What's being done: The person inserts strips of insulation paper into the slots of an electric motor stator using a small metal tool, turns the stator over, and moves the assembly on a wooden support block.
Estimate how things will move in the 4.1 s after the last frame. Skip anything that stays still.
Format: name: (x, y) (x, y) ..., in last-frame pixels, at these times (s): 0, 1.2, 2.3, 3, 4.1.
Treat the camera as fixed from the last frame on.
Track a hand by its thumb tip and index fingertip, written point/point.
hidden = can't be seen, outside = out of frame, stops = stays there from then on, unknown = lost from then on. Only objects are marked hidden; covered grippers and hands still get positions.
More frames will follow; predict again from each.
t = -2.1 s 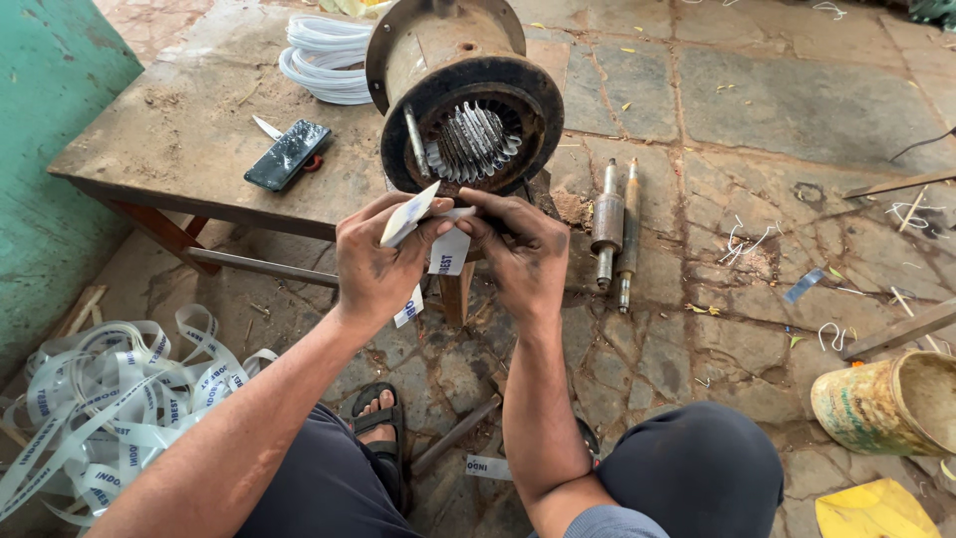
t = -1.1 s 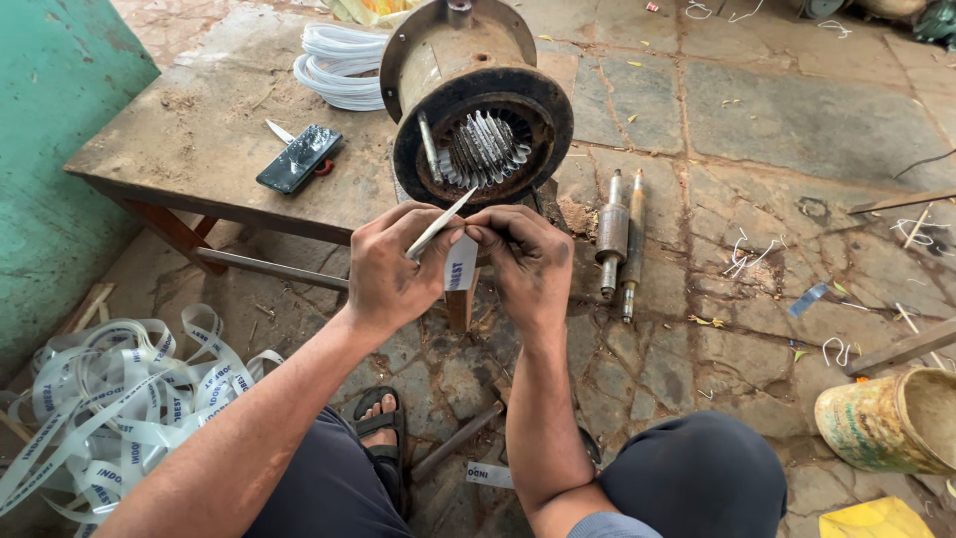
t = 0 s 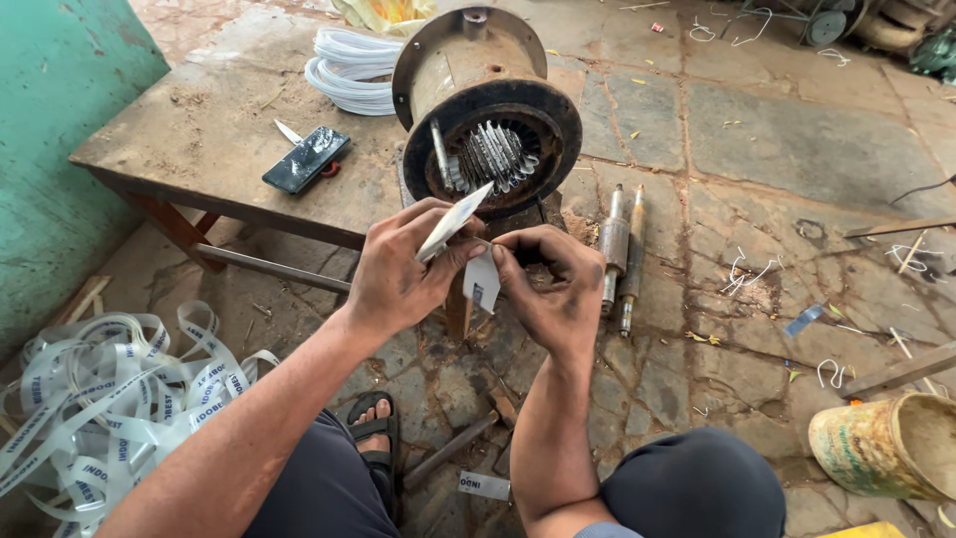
bunch of white printed insulation paper strips: (451, 226) (363, 177) (410, 208) (350, 181) (367, 187)
single white insulation paper strip: (481, 278) (497, 213) (459, 243) (473, 247) (438, 196)
left hand: (480, 247)/(477, 228) (417, 191)/(421, 199) (449, 232)/(448, 229) (393, 180)/(395, 185) (405, 186)/(402, 196)
right hand: (499, 250)/(500, 237) (539, 238)/(539, 225) (466, 253)/(467, 231) (468, 207)/(467, 199) (455, 150)/(453, 144)

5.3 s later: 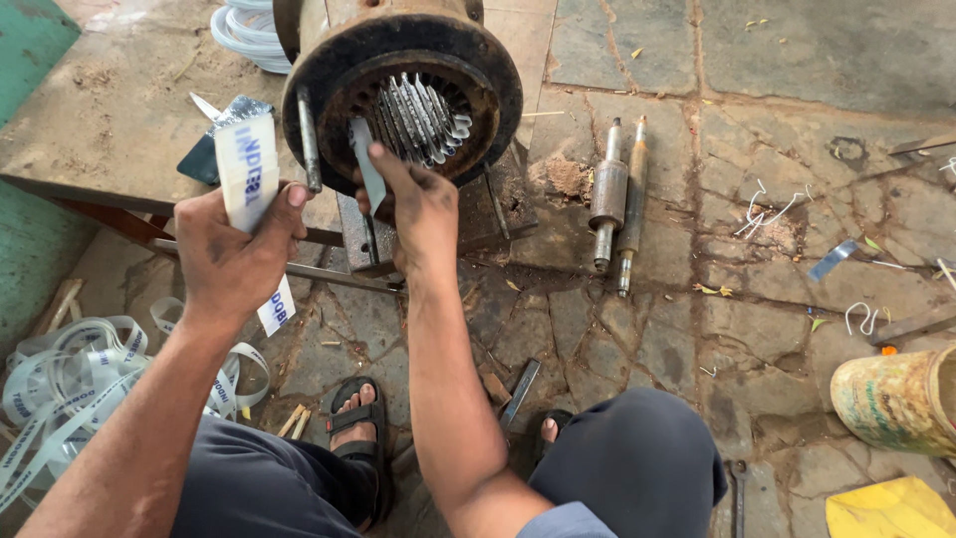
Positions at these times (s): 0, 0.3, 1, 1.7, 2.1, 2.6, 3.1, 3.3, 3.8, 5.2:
bunch of white printed insulation paper strips: (254, 194) (255, 199) (253, 198) (250, 206) (255, 209) (260, 209) (241, 205) (223, 216) (249, 244) (552, 380)
single white insulation paper strip: (367, 164) (363, 151) (361, 129) (369, 131) (372, 130) (367, 125) (364, 125) (364, 125) (364, 125) hidden
left hand: (299, 188)/(303, 198) (302, 189)/(306, 199) (300, 191)/(303, 199) (299, 194)/(303, 202) (306, 198)/(306, 205) (307, 199)/(308, 202) (291, 188)/(301, 202) (238, 170)/(282, 200) (243, 195)/(304, 223) (291, 212)/(301, 224)
right hand: (377, 156)/(372, 171) (367, 129)/(365, 147) (365, 136)/(370, 140) (376, 148)/(394, 131) (376, 138)/(396, 126) (364, 136)/(380, 131) (373, 174)/(391, 159) (361, 203)/(370, 196) (304, 288)/(307, 286) (560, 374)/(578, 384)

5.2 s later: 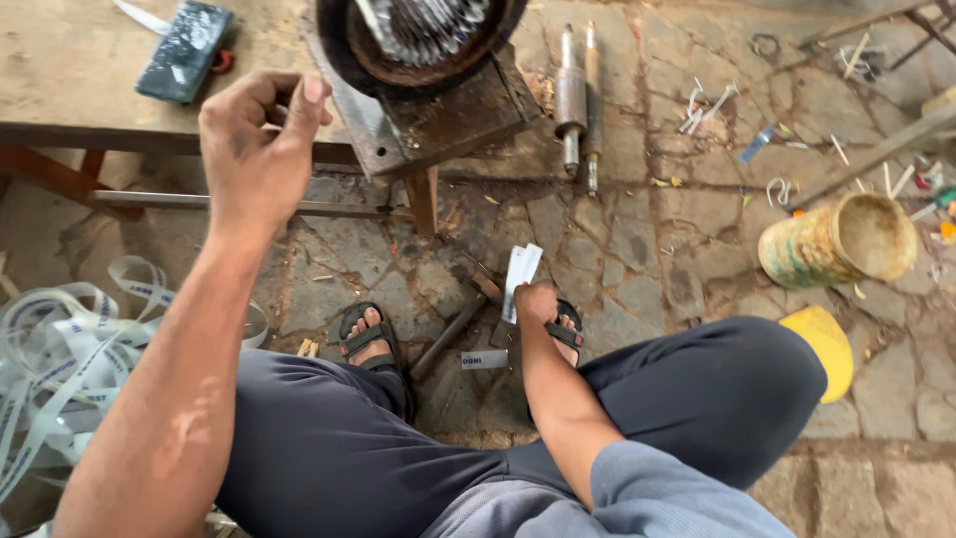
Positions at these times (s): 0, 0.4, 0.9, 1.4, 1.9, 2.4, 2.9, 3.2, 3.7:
rusty electric motor stator housing with base: (424, 37) (424, 37) outside outside outside (343, 27) (364, 28) (364, 36) (361, 47)
left hand: (315, 82)/(318, 101) outside outside outside outside (229, 17)/(268, 78) (250, 4)/(280, 85) outside/(277, 40) (265, 6)/(275, 51)
right hand: (525, 276)/(542, 283) (515, 143)/(520, 145) outside outside outside outside outside (620, 95)/(554, 93) (598, 130)/(563, 165)

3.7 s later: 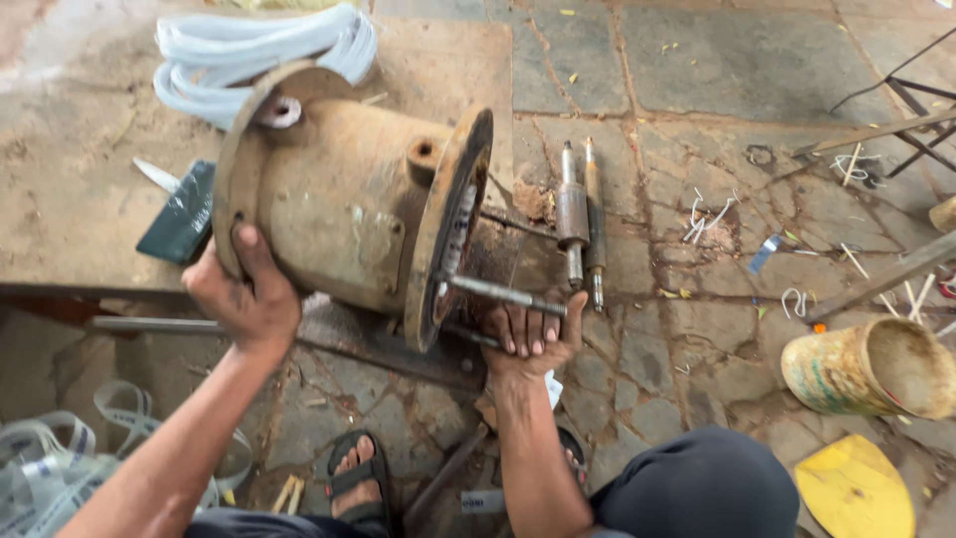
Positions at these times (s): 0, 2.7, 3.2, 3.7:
rusty electric motor stator housing with base: (351, 209) (404, 153) (436, 166) (423, 149)
right hand: (589, 295)/(555, 335) (619, 119)/(595, 170) (616, 123)/(607, 155) (589, 126)/(575, 156)

